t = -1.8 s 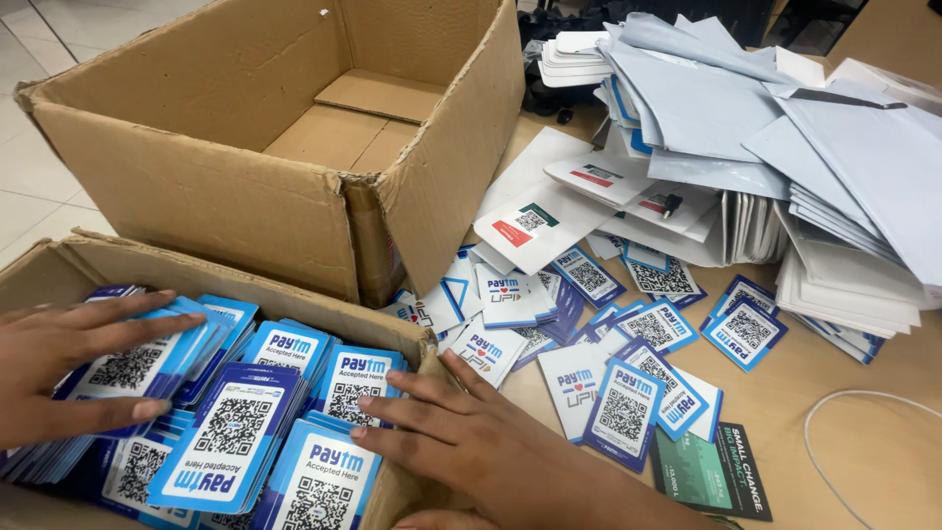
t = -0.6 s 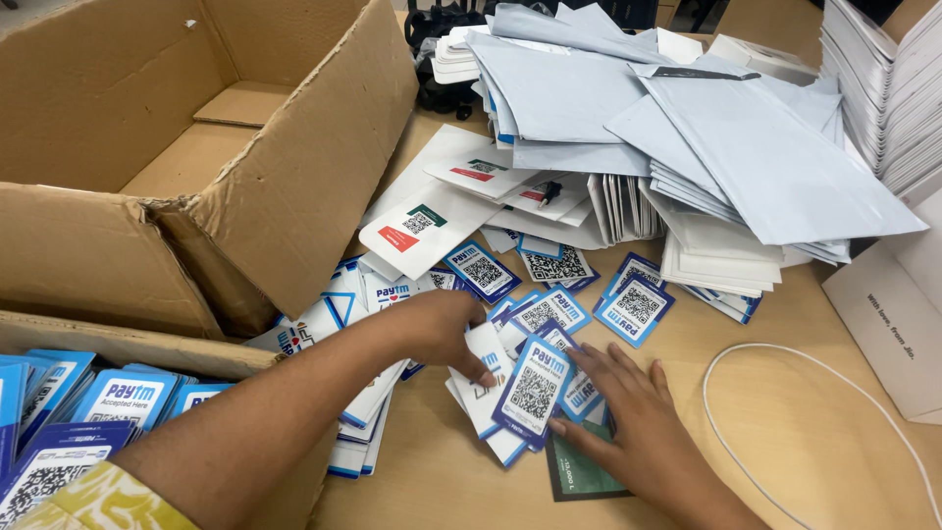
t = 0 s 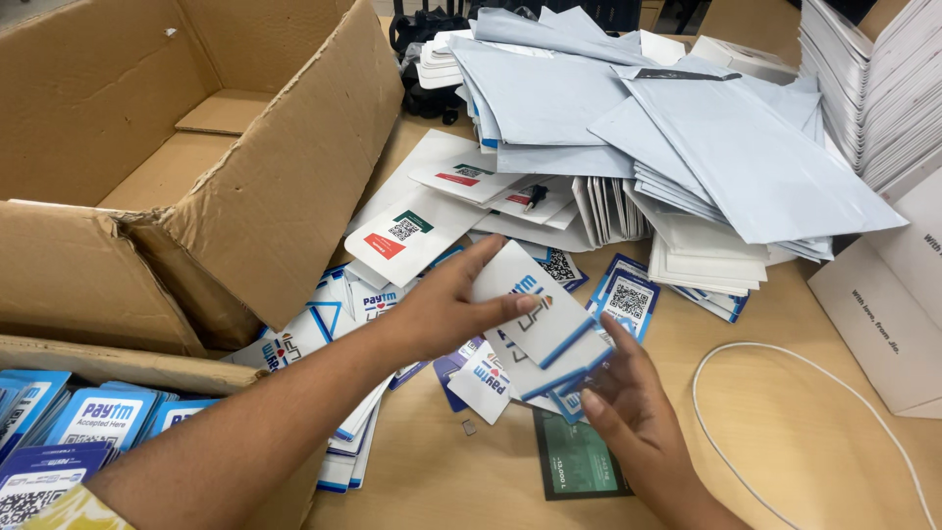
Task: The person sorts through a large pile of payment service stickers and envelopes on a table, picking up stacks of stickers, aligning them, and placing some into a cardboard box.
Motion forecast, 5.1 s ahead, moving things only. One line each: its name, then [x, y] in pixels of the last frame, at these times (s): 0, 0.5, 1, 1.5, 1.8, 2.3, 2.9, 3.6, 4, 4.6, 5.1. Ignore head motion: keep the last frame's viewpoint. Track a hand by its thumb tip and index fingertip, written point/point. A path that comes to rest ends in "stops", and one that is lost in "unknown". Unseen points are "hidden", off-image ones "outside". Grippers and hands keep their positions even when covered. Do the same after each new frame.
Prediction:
stack of blue Paytm QR stickers: [545, 327] [546, 374] [628, 356] [674, 351] [678, 350] [673, 349] [667, 350] [655, 354] [600, 360] [601, 375] [599, 382]
left hand: [530, 303]/[516, 253] [494, 354]/[529, 352] [552, 325]/[589, 286] [574, 443]/[596, 357] [555, 423]/[550, 367] [552, 376]/[562, 354] [515, 436]/[540, 354] [576, 359]/[605, 327] [613, 334]/[624, 295] [574, 475]/[657, 329] [565, 447]/[648, 342]
right hand: [592, 395]/[601, 326] [589, 438]/[573, 370] [624, 353]/[617, 338] [674, 331]/[668, 319] [678, 330]/[670, 317] [666, 332]/[655, 322] [664, 334]/[653, 325] [651, 340]/[638, 314] [653, 340]/[597, 328] [596, 368]/[581, 340] [598, 373]/[600, 312]

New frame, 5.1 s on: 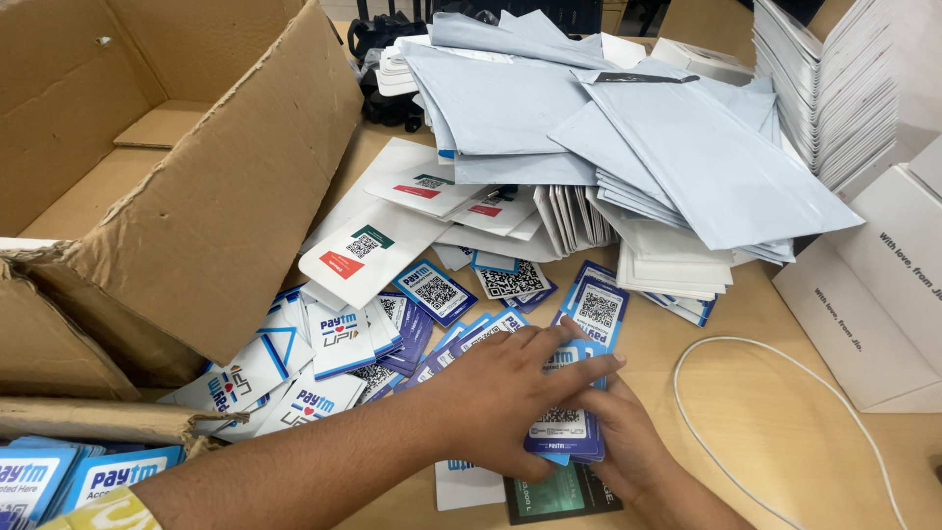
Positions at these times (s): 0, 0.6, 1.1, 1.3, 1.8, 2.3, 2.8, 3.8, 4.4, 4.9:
stack of blue Paytm QR stickers: [567, 405] [568, 412] [597, 380] [604, 377] [605, 377] [602, 383] [596, 379] [593, 378] [601, 365] [604, 364]
left hand: [536, 473]/[615, 359] [551, 485]/[629, 350] [513, 424]/[552, 314] [467, 447]/[457, 368] [495, 429]/[488, 378] [530, 347]/[573, 338] [484, 468]/[449, 383] [548, 345]/[544, 335] [508, 387]/[475, 331] [501, 415]/[498, 340]
right hand: [569, 390]/[569, 325] [582, 393]/[558, 355] [592, 379]/[587, 328] [597, 376]/[603, 321] [600, 361]/[607, 315] [659, 335]/[590, 318] [601, 347]/[582, 321] [640, 339]/[584, 328] [601, 362]/[573, 341] [604, 363]/[575, 339]

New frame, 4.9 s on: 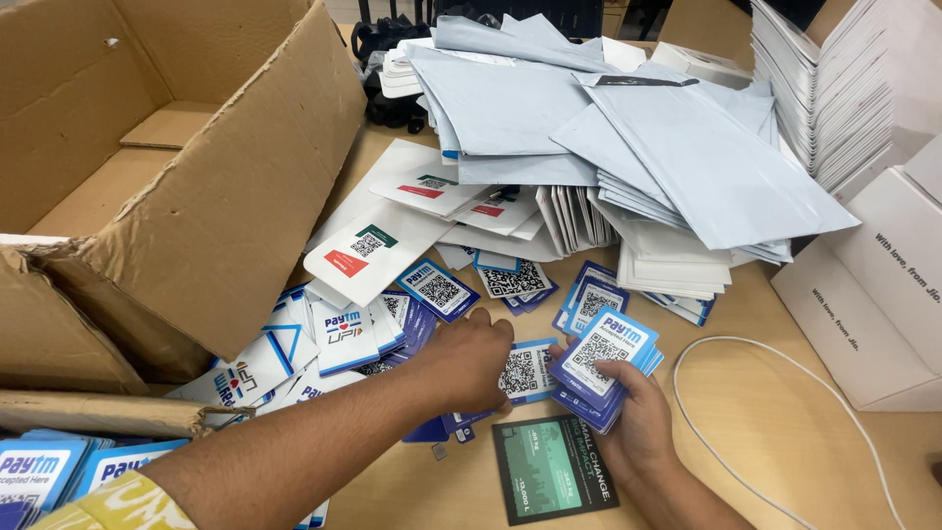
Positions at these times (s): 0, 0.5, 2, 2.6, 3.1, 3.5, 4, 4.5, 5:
stack of blue Paytm QR stickers: [603, 364] [586, 360] [571, 380] [559, 364] [568, 370] [544, 367] [281, 378] [85, 472] [123, 457]
left hand: [501, 413]/[499, 340] [549, 351]/[536, 280] [600, 402]/[604, 322] [548, 330]/[539, 315] [550, 379]/[550, 345] [525, 374]/[535, 324] [246, 452]/[288, 291] outside/[160, 364] [128, 461]/[149, 419]
right hand: [604, 362]/[575, 339] [608, 346]/[581, 332] [544, 408]/[609, 311] [561, 386]/[559, 359] [558, 381]/[574, 340] [556, 377]/[564, 332] [336, 364]/[325, 318] outside/[165, 430] [501, 365]/[506, 323]

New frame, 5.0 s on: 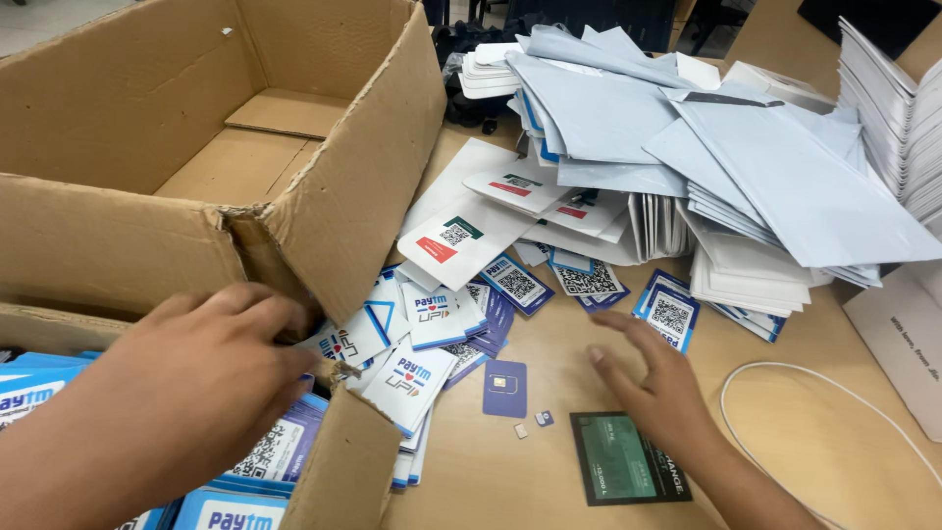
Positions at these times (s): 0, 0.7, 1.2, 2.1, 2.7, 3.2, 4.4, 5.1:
stack of white Paytm UPI stickers: hidden [742, 311] [717, 316] [636, 374] [614, 365] [677, 352] [655, 360] [656, 367]
left hand: [288, 401]/[298, 368] [725, 340]/[677, 266] [735, 350]/[692, 266] [616, 429]/[604, 336] [570, 393]/[572, 328] [663, 399]/[633, 321] [631, 316]/[646, 262] [647, 334]/[624, 330]
right hand: [592, 355]/[595, 318] [837, 309]/[840, 301] [779, 320]/[784, 302] [663, 365]/[668, 334] [654, 359]/[656, 329] [693, 363]/[644, 338] [675, 361]/[647, 355] [668, 358]/[650, 352]

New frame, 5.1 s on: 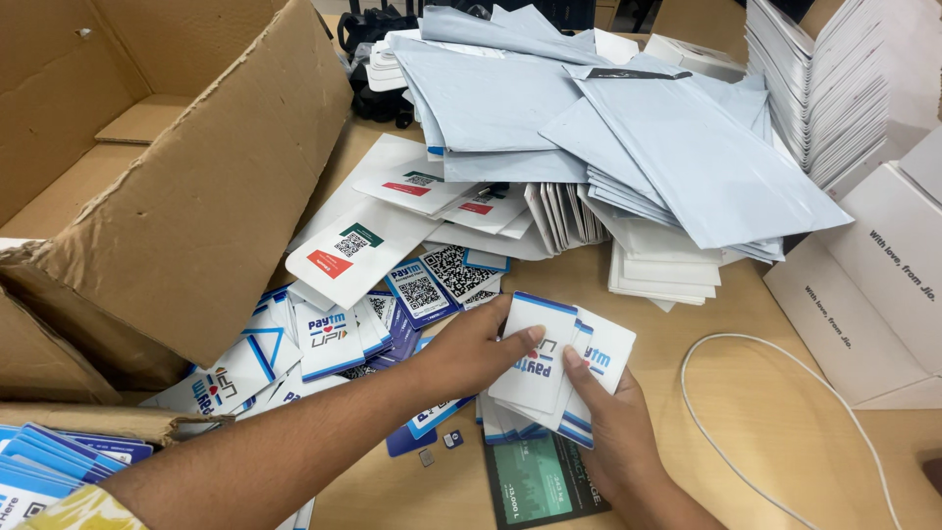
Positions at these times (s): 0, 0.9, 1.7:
stack of white Paytm UPI stickers: [559, 365] [563, 394] [561, 403]
left hand: [547, 331]/[530, 327] [539, 353]/[549, 359] [546, 483]/[632, 329]
right hand: [575, 353]/[563, 347] [614, 338]/[542, 347] [581, 364]/[531, 356]

